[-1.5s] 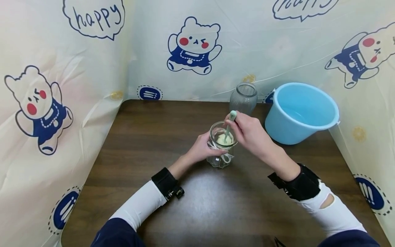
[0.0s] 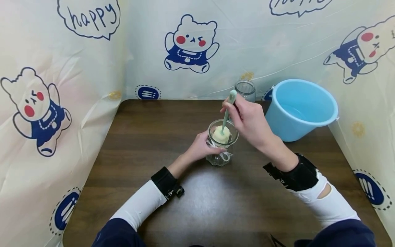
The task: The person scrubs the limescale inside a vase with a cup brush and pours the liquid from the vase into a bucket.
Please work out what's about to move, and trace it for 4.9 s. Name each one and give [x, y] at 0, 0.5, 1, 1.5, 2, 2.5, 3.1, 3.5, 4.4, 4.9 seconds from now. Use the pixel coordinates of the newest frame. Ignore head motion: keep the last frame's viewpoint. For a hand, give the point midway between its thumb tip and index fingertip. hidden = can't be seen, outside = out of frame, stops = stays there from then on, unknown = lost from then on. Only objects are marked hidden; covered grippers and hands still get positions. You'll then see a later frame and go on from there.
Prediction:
green-handled sponge cup brush: [225, 123] [221, 121] [223, 121] [226, 121] [227, 123] [230, 117] [230, 117] [226, 127] [225, 129] [221, 134]
right hand: [218, 106] [210, 107] [215, 105] [219, 105] [221, 107] [223, 99] [224, 99] [220, 111] [219, 116] [215, 120]

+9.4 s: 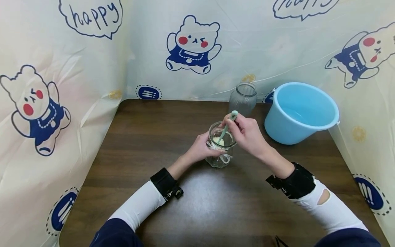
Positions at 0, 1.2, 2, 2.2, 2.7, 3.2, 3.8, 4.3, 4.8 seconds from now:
right hand: [220, 122] [214, 130] [213, 131] [211, 134] [219, 127] [218, 120] [215, 115] [215, 115] [218, 112]

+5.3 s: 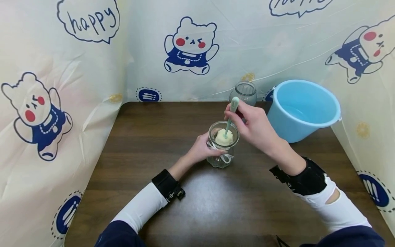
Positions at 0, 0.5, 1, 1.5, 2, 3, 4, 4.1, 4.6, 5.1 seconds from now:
green-handled sponge cup brush: [228, 126] [229, 126] [226, 127] [224, 124] [227, 124] [284, 98] [276, 172] [277, 175] [280, 182] [283, 181]
right hand: [221, 114] [223, 113] [220, 115] [216, 113] [219, 111] [284, 71] [254, 147] [254, 149] [256, 156] [259, 156]

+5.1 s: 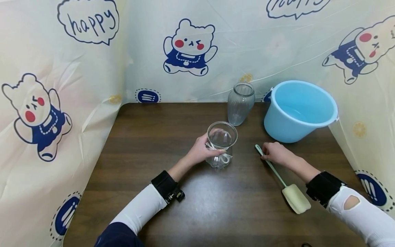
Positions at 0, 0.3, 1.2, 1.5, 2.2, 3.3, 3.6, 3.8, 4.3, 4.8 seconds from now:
clear glass vase with white ribbon: [220, 145] [220, 146] [221, 146] [220, 146] [220, 147] [339, 138] [374, 126] [378, 111] [368, 100] [358, 90]
left hand: [218, 141] [218, 142] [215, 140] [200, 136] [186, 141] [190, 140] [190, 140] [190, 141] [187, 140] [186, 141]
right hand: [257, 156] [257, 157] [238, 144] [222, 143] [213, 141] [330, 126] [370, 109] [381, 95] unknown

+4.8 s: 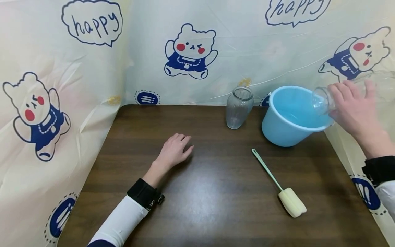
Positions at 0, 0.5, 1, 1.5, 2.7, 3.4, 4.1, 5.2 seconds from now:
clear glass vase with white ribbon: [352, 95] [349, 92] [346, 101] [334, 111] [235, 125] [206, 113] stops
right hand: [328, 99] [317, 109] [321, 101] [327, 106] [229, 116] [200, 103] [200, 102] [224, 144]

